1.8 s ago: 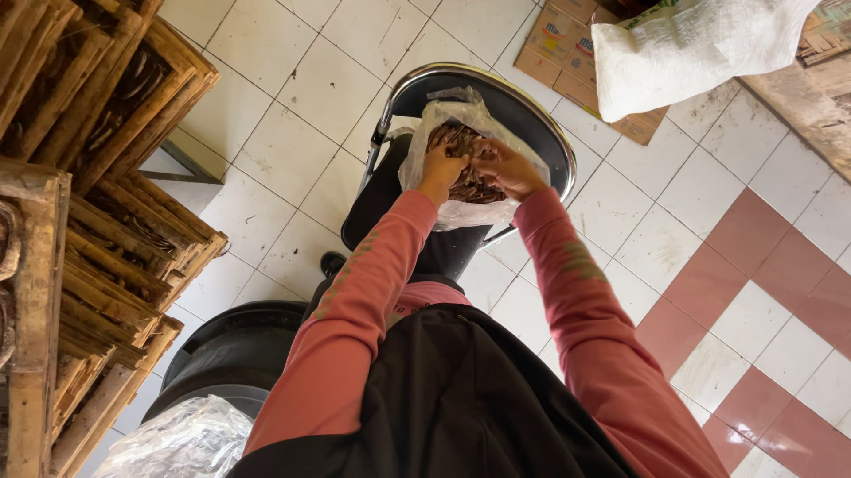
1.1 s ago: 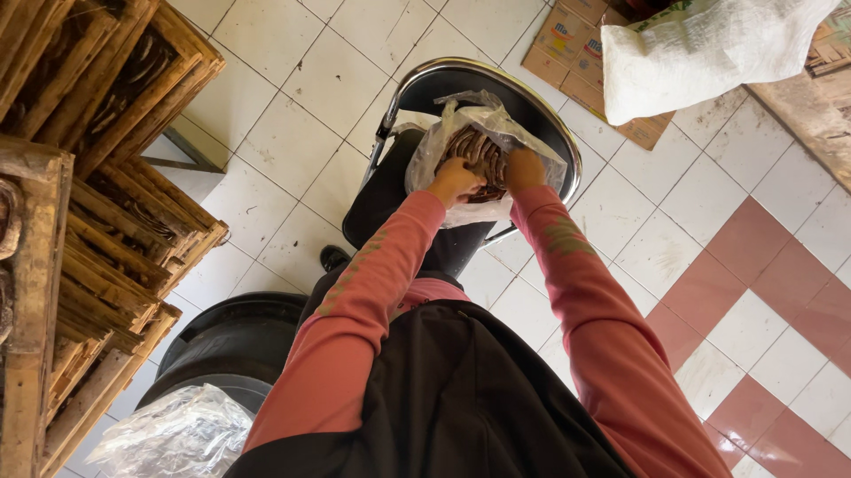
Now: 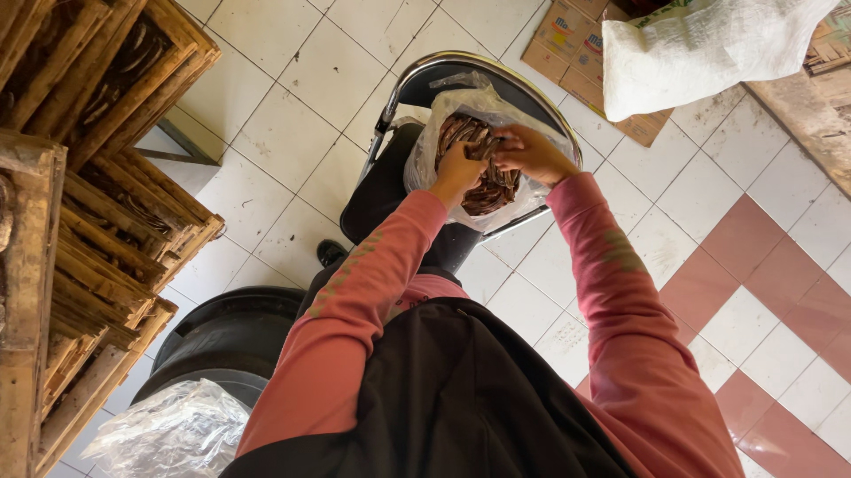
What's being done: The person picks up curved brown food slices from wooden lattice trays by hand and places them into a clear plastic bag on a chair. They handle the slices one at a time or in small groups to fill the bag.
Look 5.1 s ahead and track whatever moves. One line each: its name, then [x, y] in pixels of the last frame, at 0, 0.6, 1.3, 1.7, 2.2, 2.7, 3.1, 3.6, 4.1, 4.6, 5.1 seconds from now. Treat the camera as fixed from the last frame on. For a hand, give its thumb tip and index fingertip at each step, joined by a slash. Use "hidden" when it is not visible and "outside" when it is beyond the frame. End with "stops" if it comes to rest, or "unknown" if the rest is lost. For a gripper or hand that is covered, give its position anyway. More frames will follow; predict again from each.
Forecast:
clear plastic bag of brown slices: [479, 159] [482, 157] [470, 159] [475, 165] [483, 168] [486, 164] [477, 165] [479, 155] [485, 161] [471, 166] [473, 198]
left hand: [486, 164]/[478, 149] [507, 227]/[507, 214] [501, 234]/[515, 217] [503, 207]/[508, 195] [483, 161]/[474, 135] [455, 145]/[419, 105] [418, 176]/[413, 144] [421, 164]/[415, 134] [449, 168]/[425, 138] [425, 168]/[402, 130] outside
right hand: [500, 158]/[493, 138] [507, 160]/[501, 151] [512, 159]/[511, 161] [513, 161]/[514, 162] [493, 173]/[479, 143] [477, 139]/[478, 128] [441, 146]/[454, 134] [427, 166]/[433, 154] [410, 165]/[414, 150] [421, 170]/[422, 163] [505, 146]/[503, 137]

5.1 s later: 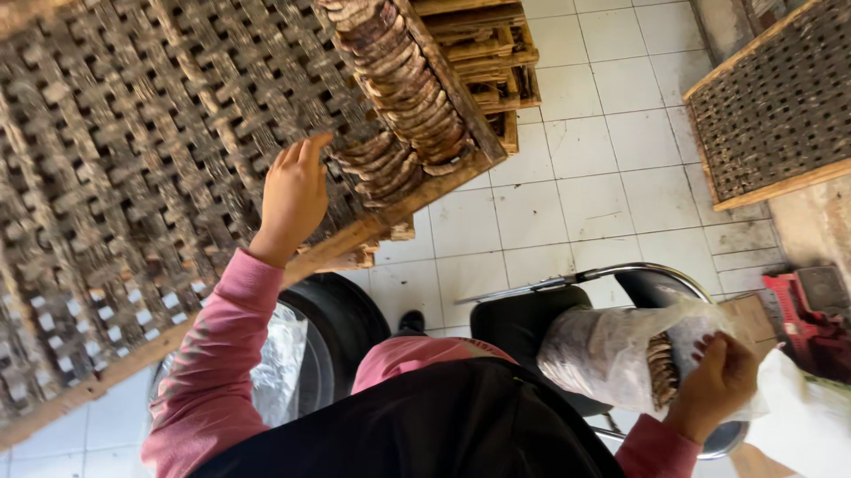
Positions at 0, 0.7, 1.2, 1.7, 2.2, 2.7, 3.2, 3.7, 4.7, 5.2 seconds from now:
handful of curved brown slices: [375, 163] [367, 169] [363, 170] [336, 131] [324, 125] [320, 124] [349, 130] [554, 383] [615, 384] [600, 360]
curved dark brown slice: hidden hidden [366, 192] [371, 191] [356, 210] [381, 135] [485, 225] [574, 416] [630, 399] [696, 360]
left hand: [320, 167]/[326, 137] [349, 191]/[352, 145] [344, 175]/[349, 144] [327, 157]/[336, 124] [306, 161]/[324, 103] [325, 141]/[327, 126] [355, 161]/[364, 138] [561, 395]/[574, 378] [624, 393]/[621, 384] [636, 370]/[604, 358]
right hand: [719, 342]/[720, 335] [388, 184]/[382, 174] [385, 170]/[375, 153] [387, 172]/[383, 170] [371, 204]/[356, 198] [382, 146]/[384, 128] [494, 218]/[486, 204] [584, 425]/[586, 407] [632, 413]/[644, 399] [695, 371]/[702, 367]

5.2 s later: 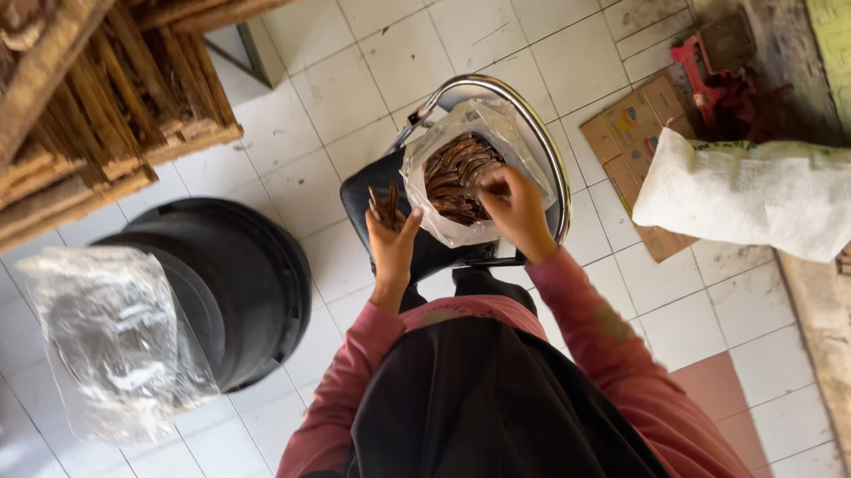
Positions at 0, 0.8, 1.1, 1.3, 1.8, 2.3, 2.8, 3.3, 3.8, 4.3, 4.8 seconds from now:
clear plastic bag of brown slices: [472, 175] [485, 176] [485, 173] [487, 166] stops
handful of curved brown slices: [386, 208] [418, 203] [416, 204] [398, 205] [424, 161] [388, 182] [404, 184] [442, 176] [415, 181] [425, 188] [427, 190]
left hand: [420, 209]/[393, 204] [439, 212]/[410, 192] [442, 214]/[410, 194] [431, 206]/[395, 189] [453, 176]/[426, 152] [420, 190]/[391, 168] [428, 194]/[408, 172] [451, 181]/[442, 164] [439, 188]/[415, 178] [437, 208]/[416, 182] [439, 209]/[419, 182]
right hand: [478, 192]/[484, 186] [450, 174]/[446, 165] [446, 178]/[448, 174] [452, 173]/[453, 171] [463, 183]/[460, 172] [462, 165]/[459, 160] [460, 175]/[464, 165] [475, 163]/[473, 152] [484, 161]/[481, 155] [465, 180]/[467, 177] [459, 195]/[455, 183]

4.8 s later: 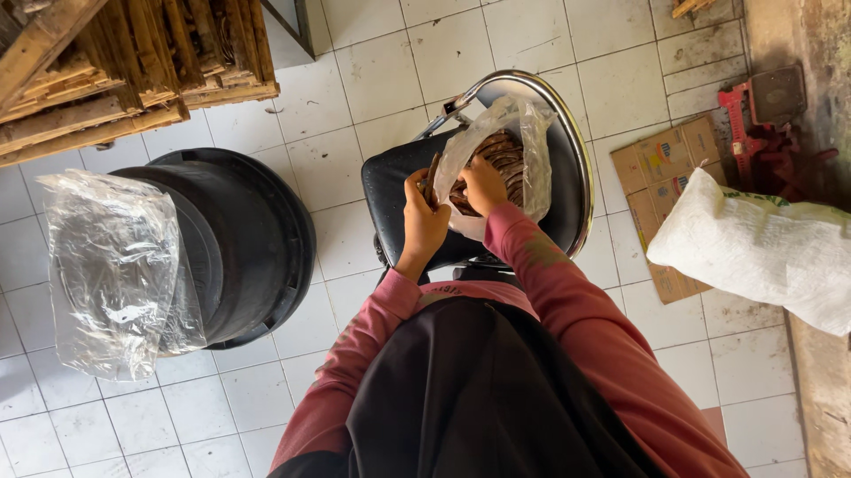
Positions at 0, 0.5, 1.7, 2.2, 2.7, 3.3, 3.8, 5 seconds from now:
clear plastic bag of brown slices: [495, 166] [491, 168] [489, 174] [490, 174] [493, 173] [506, 152] [504, 174] [504, 174]
handful of curved brown slices: [432, 181] [427, 167] [438, 207] [460, 178] hidden hidden hidden hidden
left hand: [440, 202]/[425, 172] [434, 184]/[425, 161] [446, 219]/[431, 184] [458, 172]/[466, 156] [502, 187]/[512, 176] [507, 207]/[517, 195] outside outside
right hand: [464, 193]/[462, 181] [472, 164]/[466, 163] [457, 204]/[461, 195] [472, 188]/[470, 168] [466, 181]/[474, 169] [471, 166]/[473, 155] [519, 151]/[519, 139] [437, 124]/[436, 113]

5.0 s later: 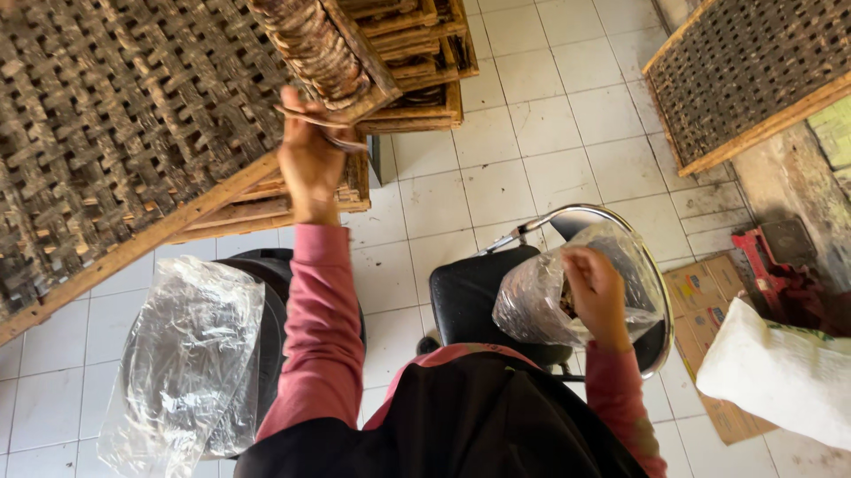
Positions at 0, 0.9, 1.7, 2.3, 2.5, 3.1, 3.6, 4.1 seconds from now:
clear plastic bag of brown slices: [574, 292] [574, 292] [574, 292] [558, 307] [561, 303] [560, 304] [575, 289] [575, 289]
few thin curved brown slices: [319, 126] [578, 309] [596, 311] [547, 314] hidden hidden hidden hidden
left hand: [293, 112]/[292, 91] [552, 282]/[572, 261] [591, 314]/[591, 296] [562, 387]/[562, 348] [564, 394]/[568, 362] [550, 350]/[518, 314] [543, 328]/[514, 292] [588, 309]/[574, 272]
right hand: [566, 260]/[564, 252] [594, 298]/[603, 295] [620, 319]/[621, 299] [559, 318]/[550, 308] [547, 308]/[537, 302] [531, 324]/[535, 319] [553, 308]/[553, 307] [582, 311]/[584, 298]

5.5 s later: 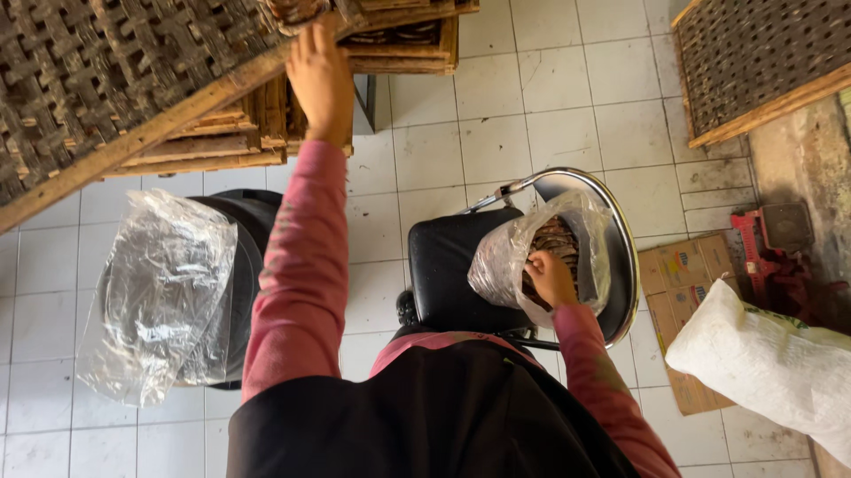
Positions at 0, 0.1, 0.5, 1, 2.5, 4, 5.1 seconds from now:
clear plastic bag of brown slices: [543, 258] [543, 258] [543, 258] [543, 258] [509, 258] [511, 264] [503, 264]
small bunch of curved brown slices: [303, 16] [303, 16] outside outside [510, 254] [513, 258] [504, 268]
left hand: [341, 41]/[316, 15] [329, 28]/outside [322, 27]/[314, 3] outside [499, 269]/[495, 252] [505, 251]/[506, 256] [479, 288]/[481, 273]
right hand: [526, 266]/[531, 257] [540, 265]/[545, 258] [560, 268]/[562, 264] [554, 253]/[556, 248] [500, 274]/[502, 271] [511, 265]/[505, 261] [503, 287]/[503, 285]

